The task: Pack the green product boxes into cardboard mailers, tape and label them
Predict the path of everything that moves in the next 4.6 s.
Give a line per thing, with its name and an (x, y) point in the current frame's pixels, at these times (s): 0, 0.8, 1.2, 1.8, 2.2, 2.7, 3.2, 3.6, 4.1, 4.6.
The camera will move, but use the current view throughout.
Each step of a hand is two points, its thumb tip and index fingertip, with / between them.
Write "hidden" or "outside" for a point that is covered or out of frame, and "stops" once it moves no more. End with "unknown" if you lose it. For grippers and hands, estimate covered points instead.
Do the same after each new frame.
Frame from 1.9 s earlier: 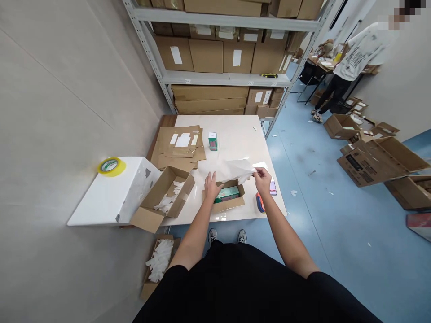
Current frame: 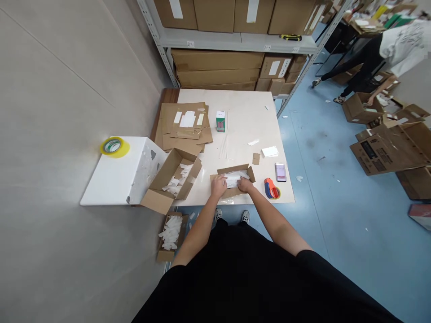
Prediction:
small cardboard mailer box: (233, 181) (233, 179) (234, 181) (236, 182) (242, 177) (241, 175) (242, 176) (240, 177) stops
orange and blue tape dispenser: (271, 188) (271, 188) (271, 188) (271, 188) (271, 188) (273, 184) (277, 182) (254, 169) (252, 178) (252, 175)
left hand: (225, 182)/(226, 176) (227, 194)/(226, 185) (223, 183)/(216, 172) (226, 188)/(227, 179) (233, 182)/(233, 174) (230, 181)/(231, 172) (232, 182)/(232, 174) (234, 183)/(234, 174) (241, 165)/(241, 163) (249, 165)/(248, 167)
right hand: (238, 184)/(237, 183) (244, 191)/(244, 182) (247, 181)/(255, 174) (246, 183)/(249, 175) (256, 181)/(261, 172) (268, 190)/(268, 188) (271, 188)/(273, 183) (250, 175)/(249, 171) (250, 182)/(249, 177) (251, 178)/(250, 178)

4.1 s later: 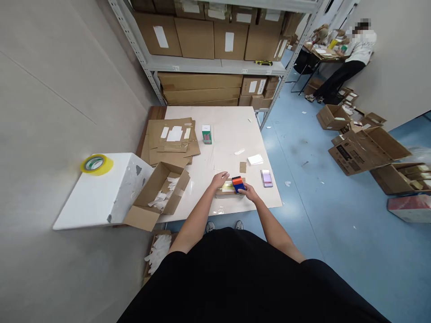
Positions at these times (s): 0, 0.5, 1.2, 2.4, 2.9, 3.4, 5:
left hand: (228, 174)/(228, 172) (235, 173)/(235, 175) (216, 176)/(217, 178) (206, 182)/(206, 185) (212, 185)/(211, 189) (216, 188)/(215, 189) (210, 183)/(209, 184)
right hand: (237, 189)/(237, 185) (238, 185)/(238, 186) (235, 184)/(238, 184) (237, 185)/(242, 186) (235, 185)/(242, 186) (234, 186)/(240, 184) (239, 180)/(245, 184)

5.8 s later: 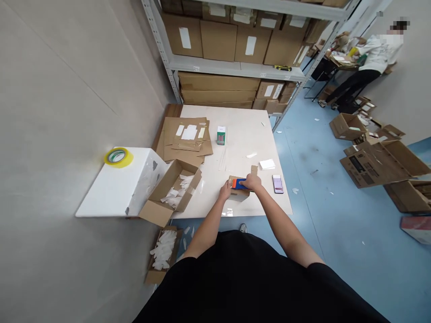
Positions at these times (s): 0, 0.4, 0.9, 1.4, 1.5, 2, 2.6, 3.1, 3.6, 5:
small cardboard mailer box: (238, 188) (251, 187) (233, 186) (229, 190) (233, 190) (251, 190) (237, 187) (229, 186) (232, 184) (232, 184)
orange and blue tape dispenser: (238, 184) (276, 191) (249, 189) (231, 187) (235, 187) (279, 195) (255, 186) (231, 179) (267, 183) (264, 195)
left hand: (230, 180)/(231, 180) (241, 181)/(241, 182) (220, 179)/(220, 182) (219, 183)/(217, 184) (223, 184)/(221, 184) (241, 184)/(237, 184) (225, 180)/(222, 181) (222, 176)/(223, 179) (225, 178)/(224, 180) (226, 180)/(223, 178)
right hand: (240, 183)/(246, 181) (275, 190)/(282, 192) (251, 189)/(255, 191) (232, 185)/(238, 184) (236, 186)/(242, 184) (278, 194)/(283, 196) (256, 185)/(261, 188) (231, 178)/(238, 176) (264, 182)/(271, 182) (239, 181)/(239, 184)

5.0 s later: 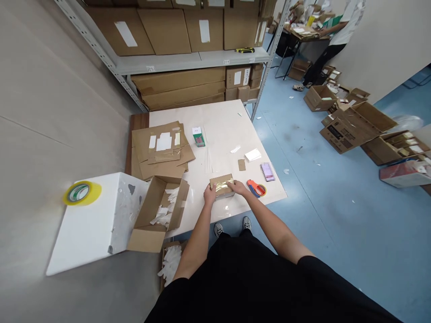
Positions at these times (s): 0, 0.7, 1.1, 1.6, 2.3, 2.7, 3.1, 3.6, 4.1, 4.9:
small cardboard mailer box: (222, 186) (222, 176) stops
white shipping label: hidden hidden hidden hidden (242, 154) (234, 156) (222, 156) (213, 165) (189, 175) (193, 175)
left hand: (215, 183)/(212, 182) (221, 191)/(220, 181) (234, 163)/(233, 157) (246, 156)/(243, 157) (237, 152)/(239, 153) (228, 155)/(226, 156) (217, 159)/(214, 162) (215, 173)/(212, 173) (192, 181)/(194, 181) (196, 181)/(196, 180)
right hand: (227, 182)/(229, 184) (234, 187)/(233, 175) (251, 161)/(251, 153) (252, 163)/(249, 158) (252, 153)/(245, 149) (242, 154)/(245, 155) (251, 150)/(250, 148) (217, 171)/(219, 172) (204, 182)/(206, 183) (205, 183)/(208, 184)

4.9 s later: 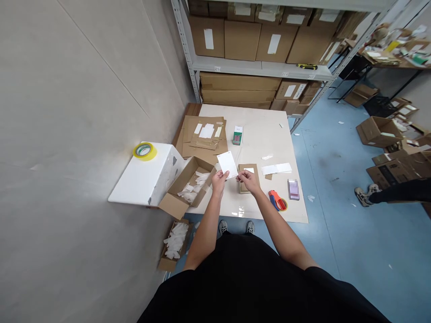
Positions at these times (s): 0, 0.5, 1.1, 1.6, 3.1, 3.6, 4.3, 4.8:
white shipping label: (228, 164) (235, 172) (235, 171) (218, 169) outside (128, 231) (249, 171) (249, 173)
left hand: (230, 170)/(228, 170) (233, 170)/(235, 171) (233, 171)/(232, 179) (211, 169)/(212, 178) outside (150, 235)/(149, 234) (246, 175)/(244, 176) (249, 180)/(245, 175)

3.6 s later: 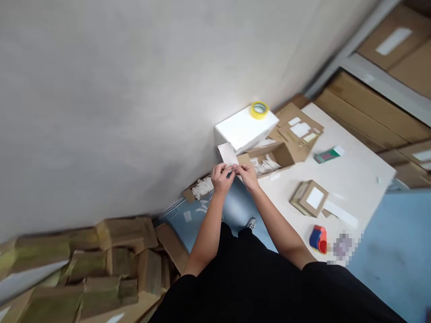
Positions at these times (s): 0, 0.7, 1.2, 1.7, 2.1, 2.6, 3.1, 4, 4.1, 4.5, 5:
small cardboard mailer box: (310, 198) (310, 198) (313, 192) (307, 184) (323, 178) (256, 184) outside outside outside outside outside
white shipping label: (228, 154) (325, 191) (313, 192) (309, 185) (322, 178) (257, 187) outside outside outside outside outside
left hand: (236, 169)/(233, 168) (319, 192)/(317, 191) (309, 197)/(308, 190) unknown
right hand: (235, 165)/(234, 169) (325, 196)/(325, 198) (311, 201)/(318, 204) (314, 195)/(311, 190) (324, 190)/(327, 183) (270, 197)/(267, 178) outside/(132, 299) outside outside outside outside

